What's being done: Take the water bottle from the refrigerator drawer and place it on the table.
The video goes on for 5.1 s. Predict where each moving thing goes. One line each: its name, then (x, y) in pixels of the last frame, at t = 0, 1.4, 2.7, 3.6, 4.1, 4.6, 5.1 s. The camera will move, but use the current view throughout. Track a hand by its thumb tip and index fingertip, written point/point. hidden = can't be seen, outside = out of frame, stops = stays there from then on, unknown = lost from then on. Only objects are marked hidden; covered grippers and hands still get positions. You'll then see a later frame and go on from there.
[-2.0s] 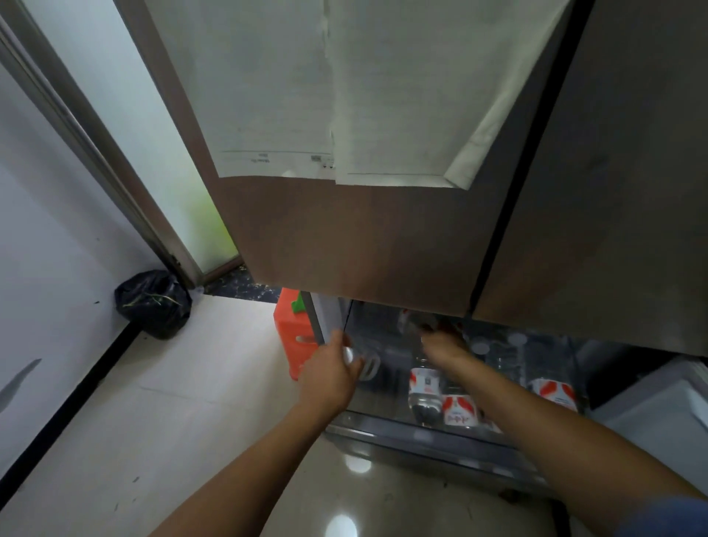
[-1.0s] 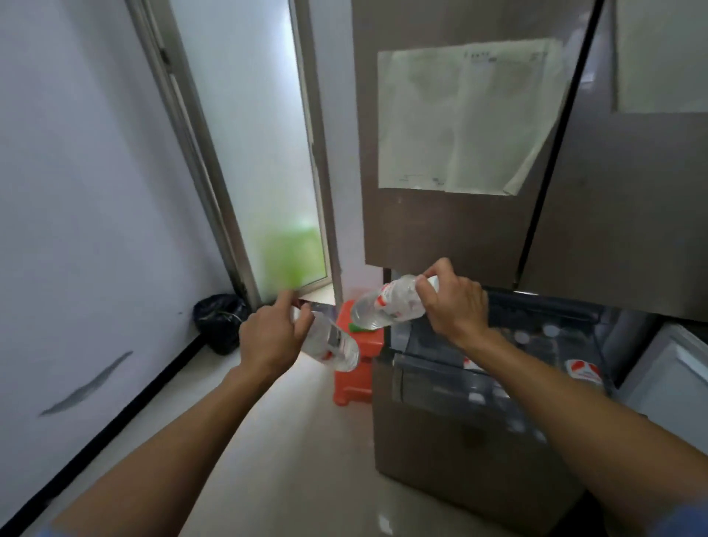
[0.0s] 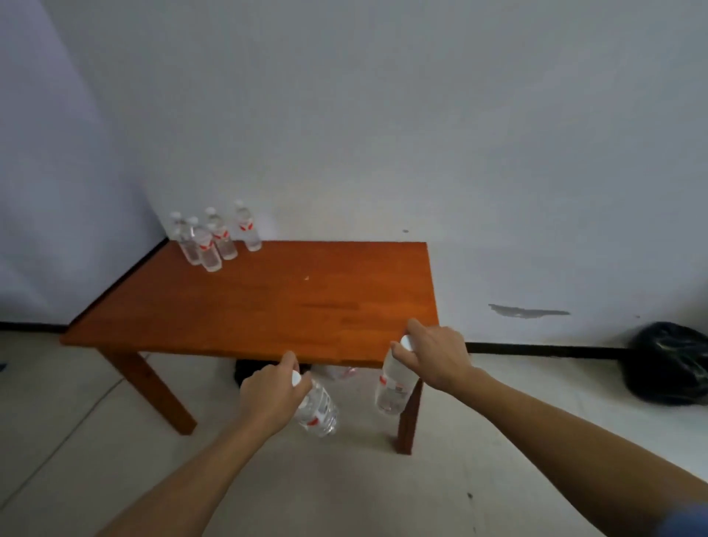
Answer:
clear water bottle with red label: (314, 405) (213, 213) (207, 218) hidden hidden hidden hidden
clear water bottle with red label: (397, 379) (238, 197) (231, 207) hidden hidden hidden hidden
left hand: (310, 368)/(295, 375) (225, 217)/(223, 217) (279, 258)/(285, 256) outside outside unknown
right hand: (388, 339)/(408, 338) (256, 204)/(265, 206) (308, 276)/(322, 278) outside unknown

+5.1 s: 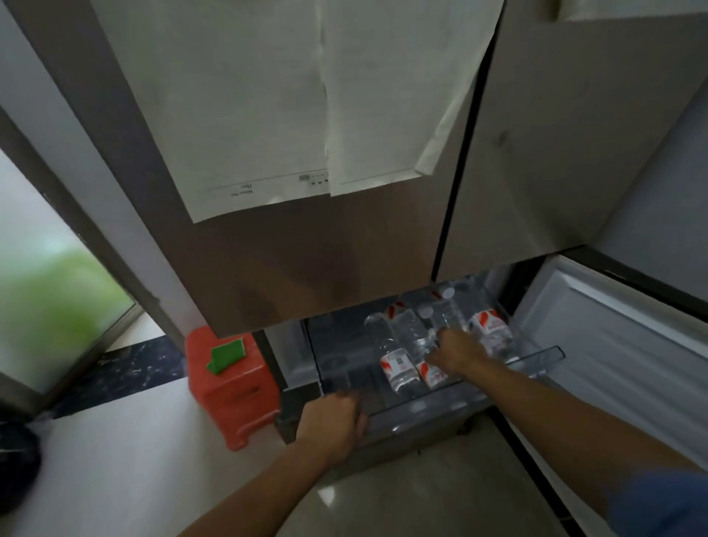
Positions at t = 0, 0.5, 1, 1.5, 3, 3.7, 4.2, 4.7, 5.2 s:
clear water bottle with red label: (418, 349) (421, 345) (386, 350) (359, 358) (395, 484) hidden hidden hidden hidden
clear water bottle with red label: (393, 357) (393, 357) (393, 357) (400, 353) (464, 387) hidden hidden hidden hidden
left hand: (366, 406)/(356, 407) (365, 396)/(355, 407) (390, 358)/(368, 360) (314, 352)/(307, 362) (333, 470)/(312, 490) unknown
right hand: (425, 353)/(438, 348) (406, 346)/(422, 348) (383, 331)/(394, 353) (393, 350)/(409, 358) (485, 327)/(474, 331) unknown

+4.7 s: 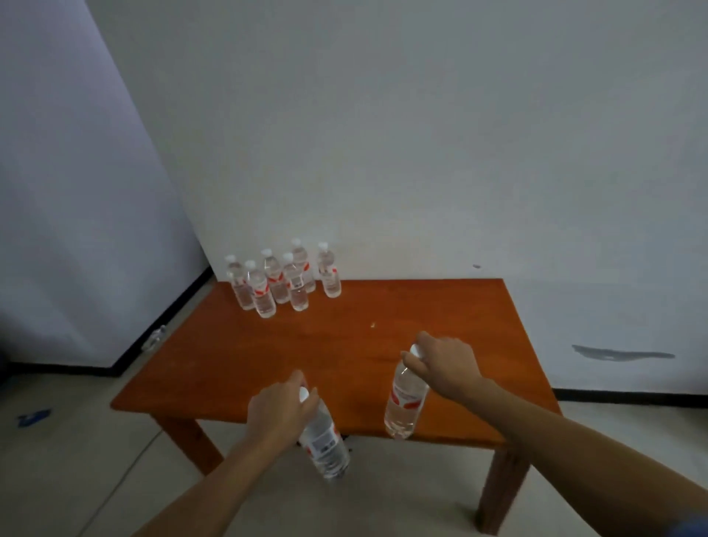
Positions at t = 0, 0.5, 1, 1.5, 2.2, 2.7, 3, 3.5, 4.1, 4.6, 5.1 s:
clear water bottle with red label: (322, 435) (310, 329) (311, 263) (315, 261) hidden hidden hidden hidden hidden hidden hidden
clear water bottle with red label: (407, 396) (368, 306) (357, 270) (357, 273) stops
left hand: (320, 385)/(310, 392) (309, 296)/(301, 300) (319, 255)/(315, 253) (324, 254)/(320, 249) (480, 339)/(474, 336) outside unknown
right hand: (400, 349)/(420, 351) (359, 269)/(373, 271) (348, 247)/(357, 246) (348, 250)/(355, 239) (570, 394)/(598, 388) outside unknown

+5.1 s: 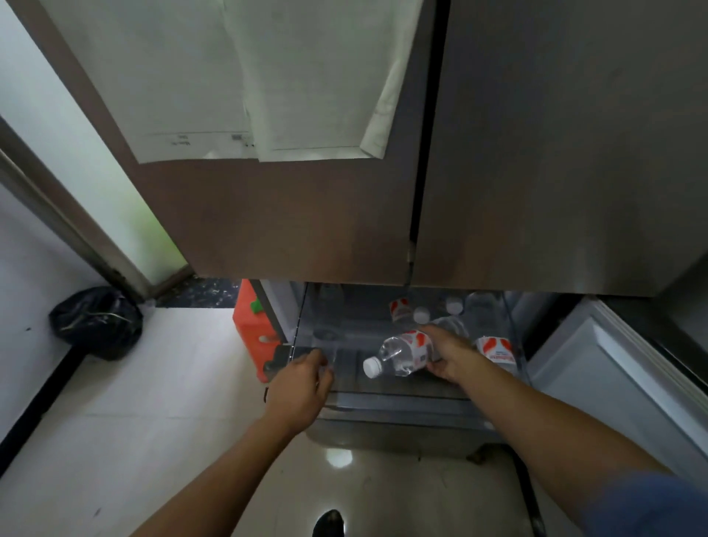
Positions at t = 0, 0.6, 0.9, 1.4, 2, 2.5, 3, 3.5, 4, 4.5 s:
clear water bottle with red label: (403, 353) (394, 340) (372, 360) (361, 360) (338, 354) outside hidden hidden hidden hidden
clear water bottle with red label: (492, 345) (482, 346) (479, 342) (479, 360) (486, 351) (297, 494) outside hidden hidden hidden
left hand: (331, 366)/(323, 371) (364, 312)/(353, 325) (354, 319)/(341, 328) (336, 320)/(324, 328) (326, 322)/(310, 323) outside unknown
right hand: (413, 325)/(416, 337) (458, 333)/(469, 345) (477, 342)/(494, 316) (448, 361)/(502, 327) (477, 360)/(492, 360) outside/(319, 486) outside unknown

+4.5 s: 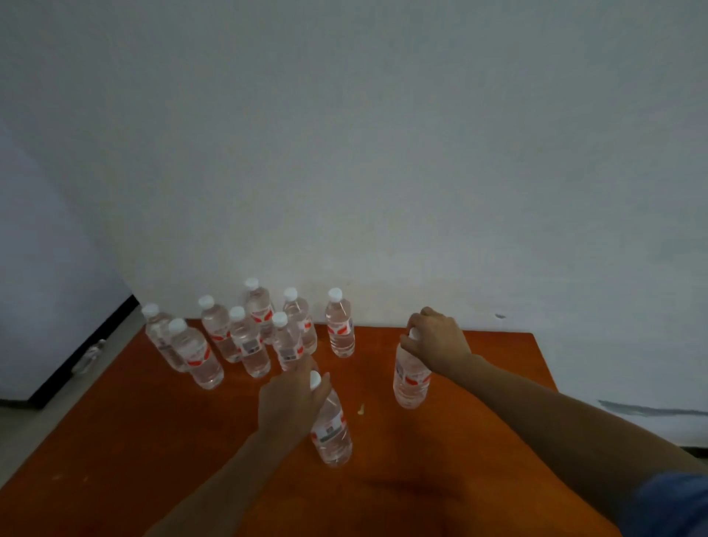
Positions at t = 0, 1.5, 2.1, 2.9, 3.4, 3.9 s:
left hand: (331, 370)/(321, 366) outside unknown
right hand: (401, 331)/(410, 328) outside unknown

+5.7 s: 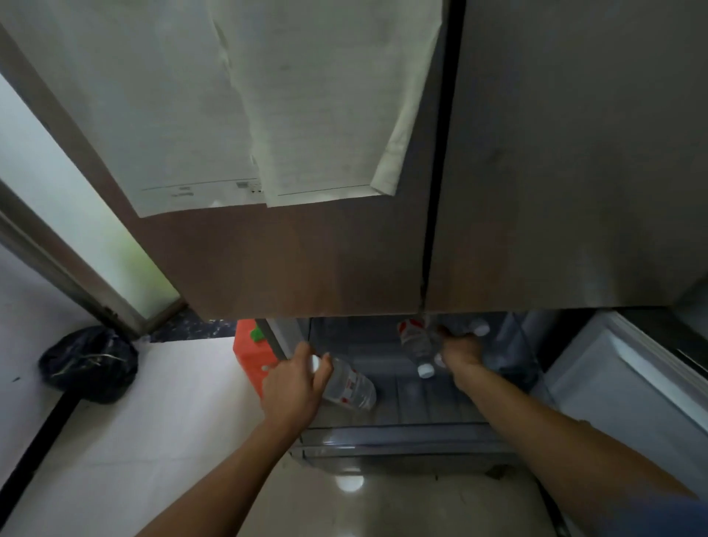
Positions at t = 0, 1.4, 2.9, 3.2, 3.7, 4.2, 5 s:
clear water bottle with red label: (445, 341) outside hidden hidden hidden hidden hidden

